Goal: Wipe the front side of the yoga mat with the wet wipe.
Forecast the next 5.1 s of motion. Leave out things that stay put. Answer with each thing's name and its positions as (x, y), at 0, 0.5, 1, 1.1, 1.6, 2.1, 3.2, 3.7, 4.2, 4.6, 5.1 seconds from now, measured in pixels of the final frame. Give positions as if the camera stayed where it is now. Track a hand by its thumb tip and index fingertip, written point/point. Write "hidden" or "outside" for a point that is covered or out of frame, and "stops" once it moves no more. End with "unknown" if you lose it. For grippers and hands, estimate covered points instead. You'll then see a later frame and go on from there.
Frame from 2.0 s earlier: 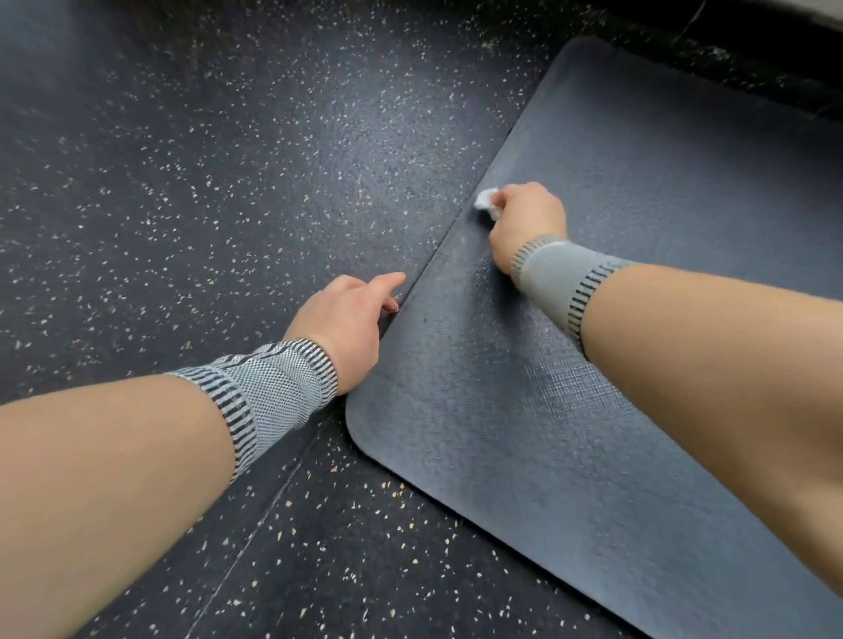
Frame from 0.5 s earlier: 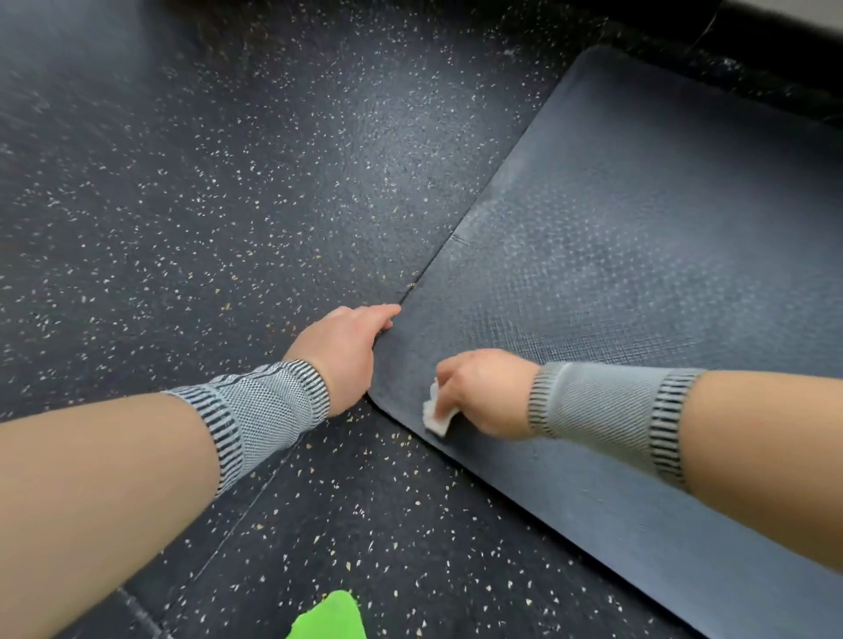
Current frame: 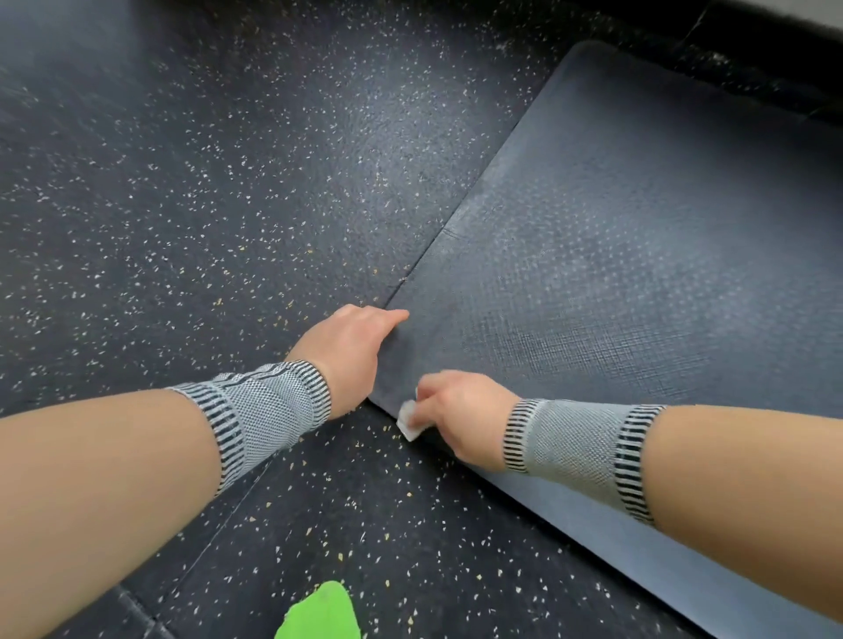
crumpled white wet wipe: (410, 420) (443, 388) (513, 368) (494, 439) (545, 447) (594, 492) (675, 577) (740, 553) outside outside outside
left hand: (364, 333)/(401, 293) (415, 349)/(456, 314) (456, 388)/(486, 352) (467, 390)/(497, 352) (501, 421)/(533, 376) (546, 458)/(584, 414) (619, 496)/(649, 474) (648, 471)/(685, 457) (737, 537)/(778, 528) (815, 566)/outside outside
right hand: (430, 418)/(396, 423) (463, 401)/(433, 388) (528, 379)/(502, 360) (514, 450)/(482, 442) (565, 459)/(533, 446) (627, 506)/(590, 497) (722, 599)/(684, 586) (780, 578)/(741, 551) outside outside outside

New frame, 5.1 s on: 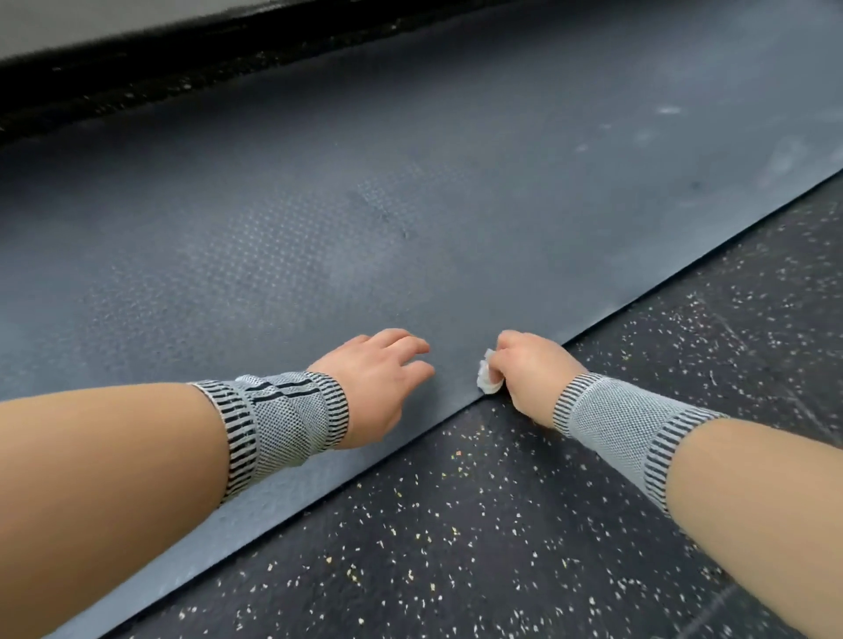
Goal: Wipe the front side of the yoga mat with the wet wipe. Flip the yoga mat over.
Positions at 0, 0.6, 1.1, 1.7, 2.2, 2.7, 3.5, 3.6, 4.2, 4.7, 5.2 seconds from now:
dark gray yoga mat: (421, 217) (421, 217) (421, 217) (421, 217) (421, 217) (412, 242) outside outside outside outside outside
crumpled white wet wipe: (487, 375) (550, 337) (703, 398) (691, 398) stops
left hand: (404, 391)/(436, 358) (472, 379)/(495, 343) (511, 376)/(532, 331) (541, 360)/(563, 293) (531, 346)/(524, 281) (520, 346)/(515, 329) outside unknown
right hand: (510, 376)/(495, 374) (579, 344)/(572, 342) (615, 409)/(629, 362) (660, 355)/(639, 309) (590, 329)/(592, 294) (610, 322)/(600, 282) outside outside outside outside outside

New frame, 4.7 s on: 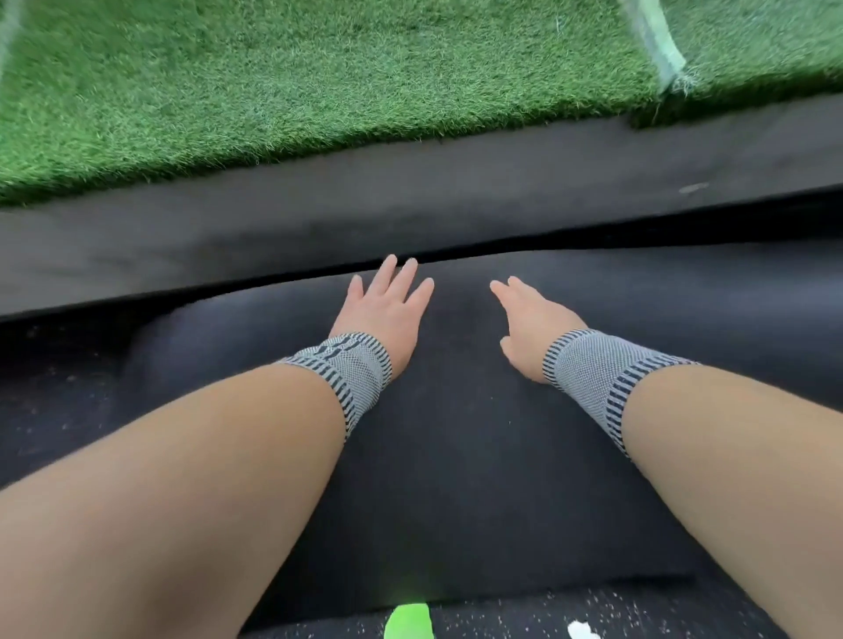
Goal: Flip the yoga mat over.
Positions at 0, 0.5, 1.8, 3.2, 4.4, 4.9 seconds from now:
dark gray yoga mat: (474, 422) (474, 422) (598, 419) (608, 420) (496, 366) (496, 366)
left hand: (396, 328)/(424, 267) (478, 400)/(510, 350) (615, 474)/(614, 434) (618, 480)/(621, 435) (538, 460)/(532, 414) (433, 560)/(449, 503)
right hand: (516, 329)/(496, 276) (572, 393)/(564, 346) (732, 491)/(769, 502) (730, 505)/(735, 500) (562, 479)/(580, 437) (502, 537)/(507, 487)

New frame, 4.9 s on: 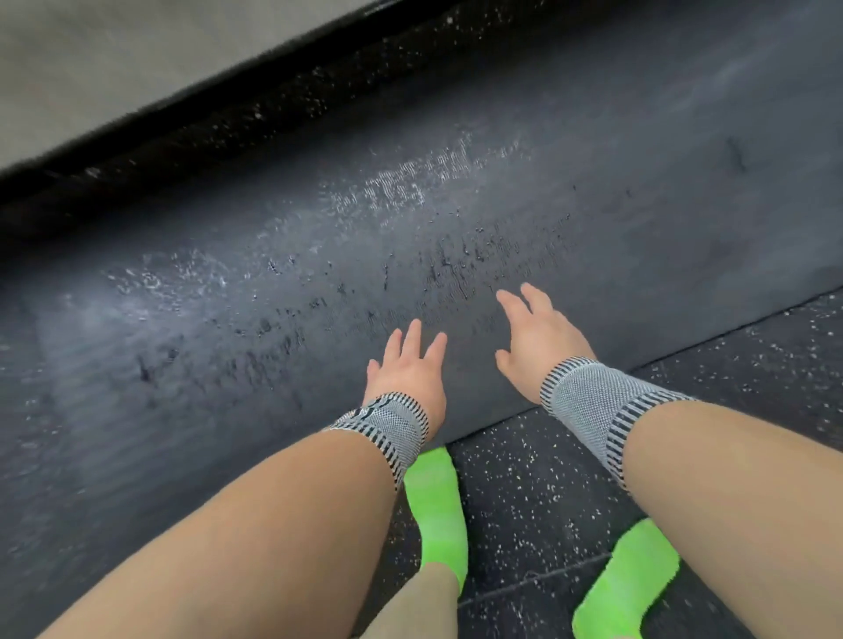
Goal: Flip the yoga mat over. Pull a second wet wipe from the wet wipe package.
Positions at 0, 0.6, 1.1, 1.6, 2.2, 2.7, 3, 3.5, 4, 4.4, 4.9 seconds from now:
dark gray yoga mat: (540, 224) (540, 224) (540, 224) (540, 224) (279, 327) (286, 178) stops
left hand: (426, 390)/(436, 327) (219, 545)/(211, 463) (92, 530)/(81, 495) (102, 492)/(84, 490) (70, 476)/(70, 485) (64, 500)/(48, 471) outside unknown
right hand: (504, 346)/(504, 288) (300, 481)/(299, 405) (154, 521)/(158, 466) (155, 498)/(156, 460) (137, 489)/(143, 441) (107, 493)/(92, 445) outside unknown

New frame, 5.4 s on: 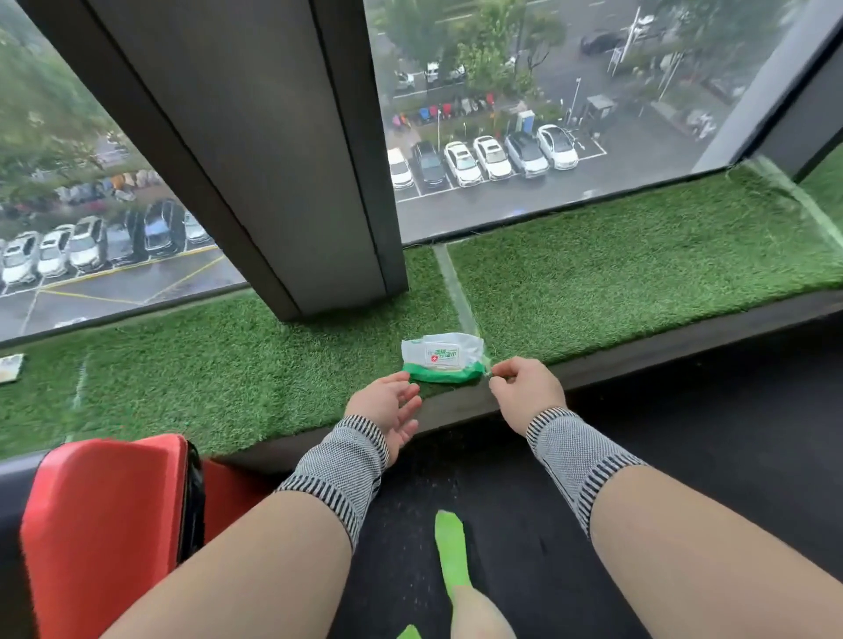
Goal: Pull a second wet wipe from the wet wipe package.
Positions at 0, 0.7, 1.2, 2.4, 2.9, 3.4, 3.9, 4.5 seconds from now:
green and white wet wipe package: (444, 357) (441, 356) (423, 302) (469, 197) (480, 205) (466, 198) (447, 212) (450, 220)
white wet wipe sheet: hidden hidden hidden hidden hidden hidden (508, 176) (503, 158)
left hand: (404, 388)/(414, 372) (406, 350)/(409, 339) (401, 312)/(395, 334) (460, 169)/(483, 189) (477, 164)/(472, 183) (474, 187)/(464, 195) (458, 173)/(448, 193) (457, 196)/(442, 196)
right hand: (494, 375)/(491, 369) (461, 360)/(458, 356) (454, 302)/(450, 309) (475, 180)/(491, 167) (580, 142)/(580, 148) (466, 190)/(477, 190) (520, 147)/(511, 148) (475, 158)/(487, 165)

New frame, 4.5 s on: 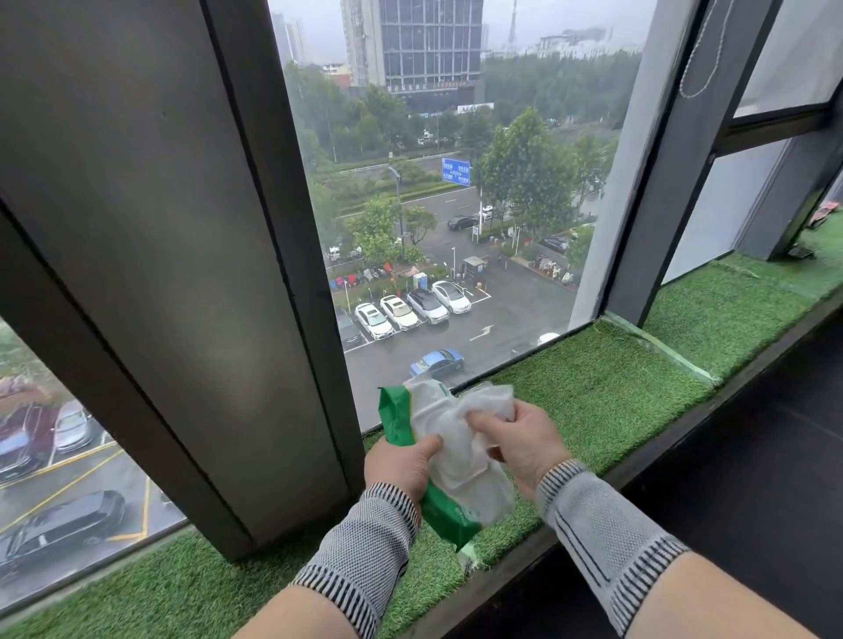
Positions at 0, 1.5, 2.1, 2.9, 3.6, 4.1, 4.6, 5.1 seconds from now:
green and white wet wipe package: (441, 458) (418, 474) (410, 452) (413, 423) (406, 425) (404, 429) (381, 414) (414, 403)
white wet wipe sheet: (479, 415) (469, 432) (500, 447) (472, 442) (476, 430) (435, 450) (482, 479) (471, 488)
left hand: (444, 440)/(429, 439) (419, 439)/(407, 443) (398, 424)/(387, 435) (424, 413)/(400, 425) (396, 400)/(406, 422) (415, 405)/(414, 423) (385, 407)/(384, 412) (398, 400)/(402, 405)
right hand: (461, 420)/(467, 419) (457, 411)/(456, 426) (474, 399)/(489, 426) (450, 411)/(453, 415) (457, 399)/(462, 409) (415, 448)/(414, 413) (460, 417)/(471, 452) (445, 434)/(450, 433)

